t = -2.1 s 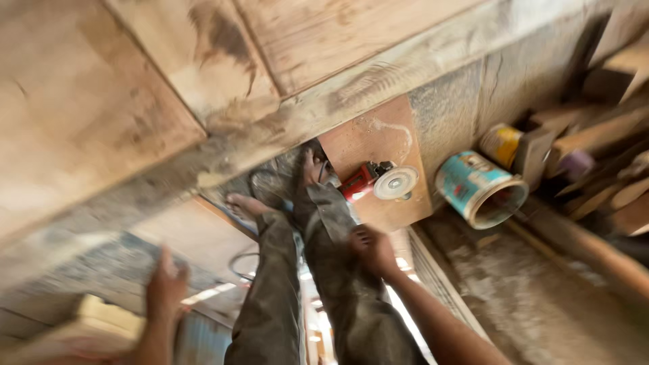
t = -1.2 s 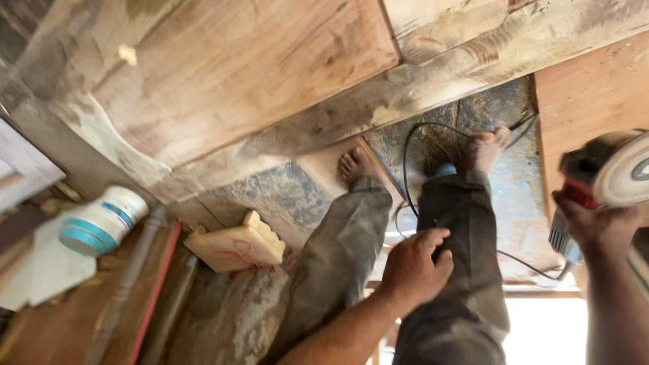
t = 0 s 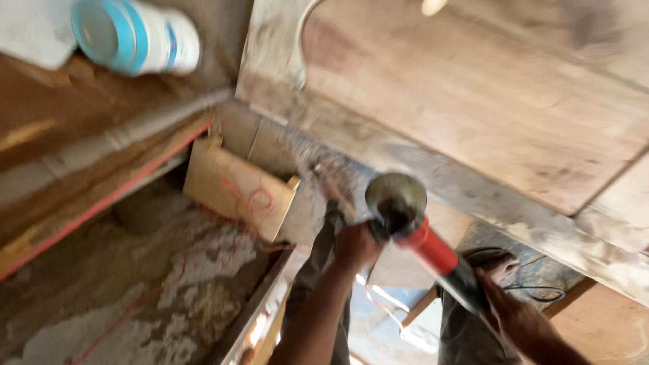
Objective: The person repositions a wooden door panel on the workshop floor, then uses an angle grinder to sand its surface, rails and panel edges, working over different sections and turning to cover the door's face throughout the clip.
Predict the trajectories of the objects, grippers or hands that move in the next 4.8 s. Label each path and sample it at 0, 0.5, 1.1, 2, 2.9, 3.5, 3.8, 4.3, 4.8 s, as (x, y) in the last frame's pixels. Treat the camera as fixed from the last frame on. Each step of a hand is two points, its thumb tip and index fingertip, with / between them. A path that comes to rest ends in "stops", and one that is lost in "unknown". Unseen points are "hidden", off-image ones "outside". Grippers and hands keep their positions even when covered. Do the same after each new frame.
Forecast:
red and black corded angle grinder: (422, 241) (348, 134) (300, 76) (371, 116) (381, 146) (304, 34) outside (277, 32) outside
left hand: (384, 237)/(375, 229) (342, 156)/(336, 150) (317, 109)/(312, 111) (365, 143)/(361, 141) (365, 152)/(361, 150) (302, 64)/(295, 70) outside (270, 59)/(263, 60) outside
right hand: (502, 318)/(502, 279) (356, 161)/(368, 127) (317, 95)/(317, 63) (376, 137)/(380, 102) (395, 175)/(402, 144) (311, 62)/(333, 36) outside (277, 51)/(304, 21) outside

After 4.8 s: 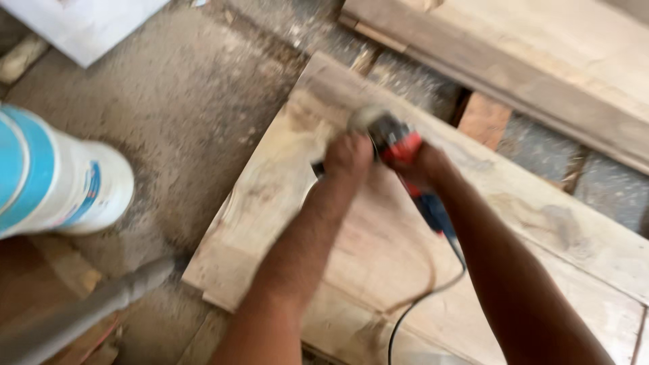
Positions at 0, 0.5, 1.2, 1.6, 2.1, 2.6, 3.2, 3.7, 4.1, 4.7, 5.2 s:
red and black corded angle grinder: (401, 152) (365, 148) (345, 273) (385, 220) (366, 249) (307, 334) (518, 324) (352, 199) (424, 240) (509, 295) (375, 194)
left hand: (360, 141)/(359, 142) (331, 153)/(325, 154) (302, 274)/(299, 275) (344, 239)/(335, 232) (351, 279)/(339, 270) (266, 343)/(260, 323) (494, 288)/(494, 288) (316, 193)/(313, 189) (384, 220)/(380, 220) (480, 265)/(476, 261) (331, 184)/(328, 186)
right hand: (385, 164)/(409, 156) (350, 174)/(362, 165) (351, 304)/(353, 269) (383, 244)/(404, 223) (379, 282)/(392, 248) outside/(336, 322) (499, 319)/(502, 336) (348, 218)/(374, 209) (415, 252)/(437, 249) (489, 294)/(501, 305) (373, 212)/(391, 210)

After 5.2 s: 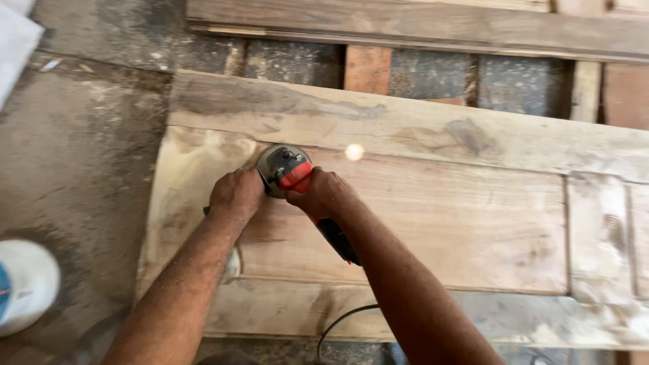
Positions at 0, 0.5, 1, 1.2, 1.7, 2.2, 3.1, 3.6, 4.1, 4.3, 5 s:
red and black corded angle grinder: (295, 177) (446, 210) (373, 234) (272, 254) (501, 295) (376, 164) (513, 200) (338, 124) (211, 109) (312, 117) (502, 199)
left hand: (253, 185)/(254, 187) (408, 192)/(404, 192) (339, 230)/(334, 232) (238, 257)/(232, 250) (478, 261)/(477, 260) (342, 144)/(338, 146) (480, 166)/(476, 166) (296, 118)/(295, 118) (182, 114)/(172, 121) (272, 119)/(264, 122) (469, 166)/(465, 169)
right hand: (291, 197)/(315, 186) (432, 216)/(448, 220) (360, 252)/(380, 242) (272, 283)/(305, 251) (486, 301)/(494, 304) (364, 179)/(383, 173) (502, 211)/(535, 193) (333, 144)/(358, 113) (217, 136)/(242, 101) (314, 141)/(333, 116) (489, 214)/(511, 207)

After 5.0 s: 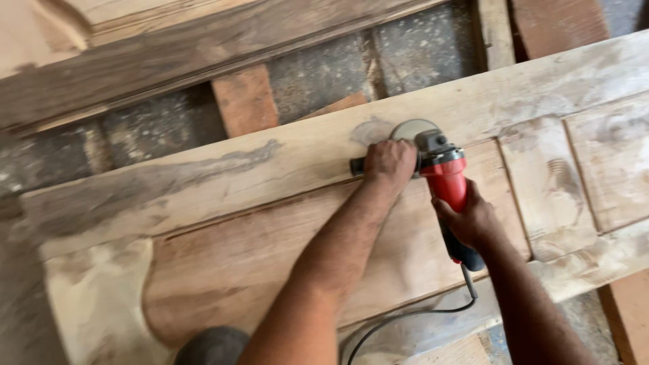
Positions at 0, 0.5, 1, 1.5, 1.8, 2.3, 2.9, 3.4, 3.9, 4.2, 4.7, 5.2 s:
red and black corded angle grinder: (444, 178) (180, 224) (180, 228) (186, 223) (119, 222) (100, 283) (295, 183) (481, 172) (358, 248) (510, 297) (389, 339) (499, 357)
left hand: (402, 153)/(400, 156) (143, 248)/(147, 250) (148, 258)/(147, 260) (149, 245)/(148, 248) (81, 243)/(85, 245) (77, 307)/(72, 320) (249, 180)/(248, 179) (445, 135)/(442, 136) (318, 250)/(307, 244) (465, 262)/(462, 261) (360, 329)/(345, 318) (456, 331)/(445, 325)
right hand: (435, 201)/(457, 181) (188, 260)/(189, 212) (191, 259)/(191, 216) (196, 254)/(201, 210) (131, 250)/(144, 212) (116, 309)/(122, 254) (294, 213)/(313, 180) (463, 188)/(484, 176) (373, 295)/(384, 258) (500, 322)/(530, 308) outside/(417, 335) outside/(495, 346)

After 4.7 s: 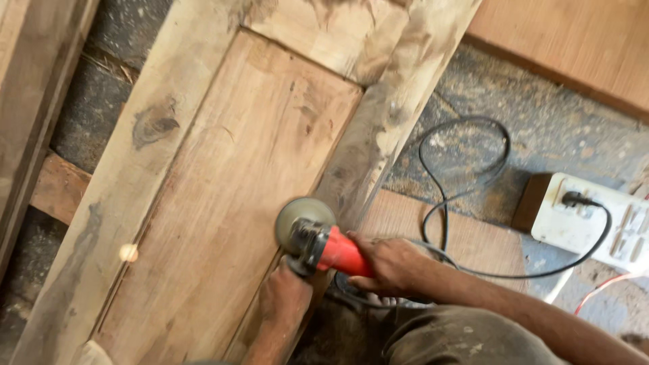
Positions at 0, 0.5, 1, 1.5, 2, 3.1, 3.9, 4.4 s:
red and black corded angle grinder: (335, 251) (452, 179) (324, 144) (415, 106) (385, 259) (362, 266) (370, 215) (408, 175)
left hand: (310, 264)/(295, 265) (394, 194)/(389, 196) (237, 211)/(226, 206) (334, 167)/(312, 157) (348, 285)/(340, 278) (324, 274)/(312, 266) (325, 223)/(316, 215) (355, 176)/(348, 172)
right hand: (353, 279)/(352, 229) (458, 189)/(460, 169) (352, 182)/(346, 128) (585, 287)/(588, 208) (409, 292)/(395, 236) (396, 310)/(380, 250) (386, 249)/(389, 203) (420, 207)/(428, 159)

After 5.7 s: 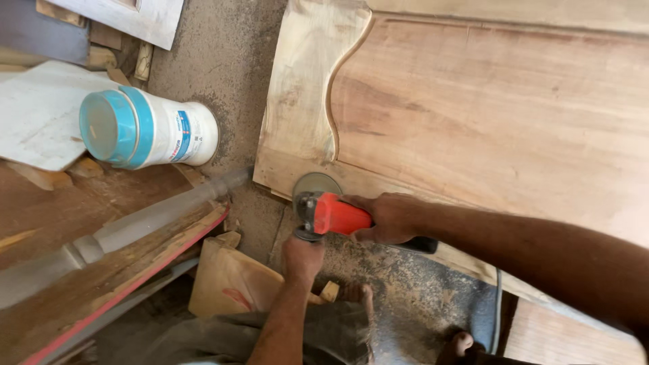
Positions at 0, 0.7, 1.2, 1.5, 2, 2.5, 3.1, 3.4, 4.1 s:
red and black corded angle grinder: (340, 215) outside (509, 307) (497, 279) outside (540, 300) (604, 350) outside (569, 303)
left hand: (324, 233)/(318, 233) (523, 340)/(511, 333) (457, 264)/(453, 261) (457, 252)/(441, 240) outside (509, 244)/(515, 229) (599, 290)/(595, 273) outside (565, 276)/(559, 260)
right hand: (354, 240)/(343, 193) outside (505, 360)/(530, 310) (516, 364)/(540, 314) outside (517, 358)/(558, 327) outside outside (558, 340)/(600, 327)

